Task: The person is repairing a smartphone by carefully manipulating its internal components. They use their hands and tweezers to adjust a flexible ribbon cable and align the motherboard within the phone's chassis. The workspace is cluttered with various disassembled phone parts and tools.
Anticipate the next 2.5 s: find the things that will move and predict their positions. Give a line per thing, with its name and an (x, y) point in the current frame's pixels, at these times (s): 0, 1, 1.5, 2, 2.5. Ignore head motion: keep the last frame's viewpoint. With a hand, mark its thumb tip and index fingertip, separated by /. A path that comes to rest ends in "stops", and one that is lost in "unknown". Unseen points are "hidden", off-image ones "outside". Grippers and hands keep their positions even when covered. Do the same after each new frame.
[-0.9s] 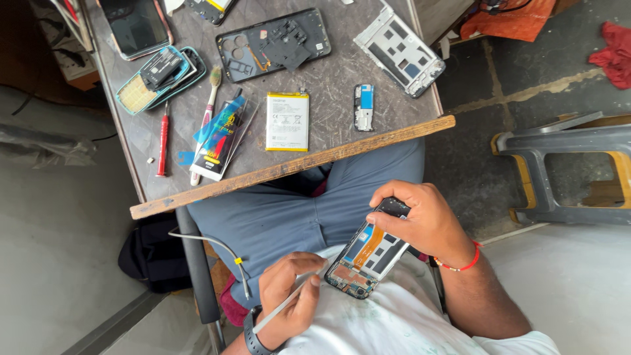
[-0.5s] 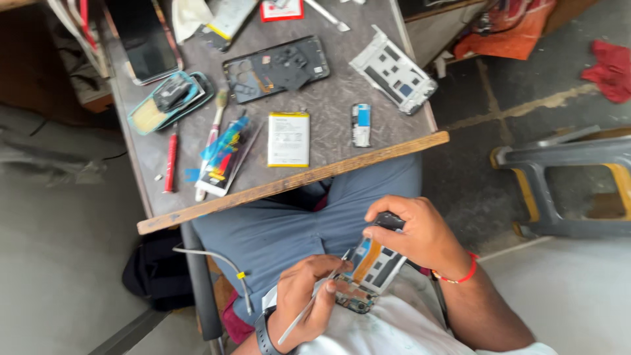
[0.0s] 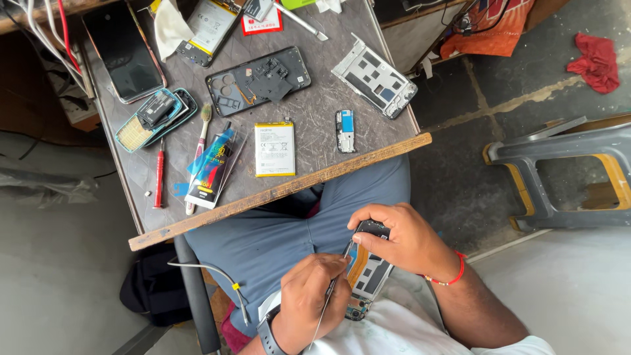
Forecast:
metal tweezers: (328, 296) (327, 301) (310, 304) (311, 280) (308, 279)
left hand: (340, 273)/(342, 265) (337, 276)/(338, 270) (330, 279)/(332, 270) (347, 259)/(345, 257) (341, 267)/(342, 262)
right hand: (356, 237)/(354, 227) (356, 241)/(355, 232) (357, 241)/(358, 231) (353, 250)/(356, 238) (351, 251)/(352, 238)

